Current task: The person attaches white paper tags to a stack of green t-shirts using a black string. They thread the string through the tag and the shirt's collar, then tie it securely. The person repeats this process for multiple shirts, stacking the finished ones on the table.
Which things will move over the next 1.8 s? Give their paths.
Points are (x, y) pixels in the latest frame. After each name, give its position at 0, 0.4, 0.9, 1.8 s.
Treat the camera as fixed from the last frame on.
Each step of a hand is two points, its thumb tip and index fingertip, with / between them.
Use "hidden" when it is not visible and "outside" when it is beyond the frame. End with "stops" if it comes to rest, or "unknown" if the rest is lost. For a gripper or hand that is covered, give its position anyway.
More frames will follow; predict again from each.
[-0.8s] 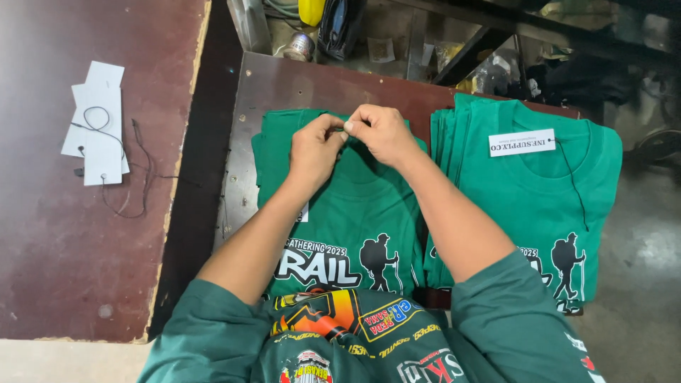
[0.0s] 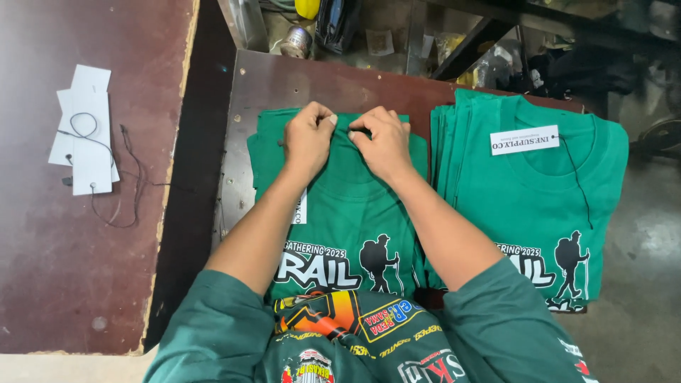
left hand: (331, 120)/(332, 120) (335, 121)/(335, 122) (342, 128)/(340, 128) (340, 130)/(338, 133)
right hand: (353, 135)/(352, 129) (353, 132)/(358, 132) (353, 121)/(358, 124) (351, 125)/(350, 127)

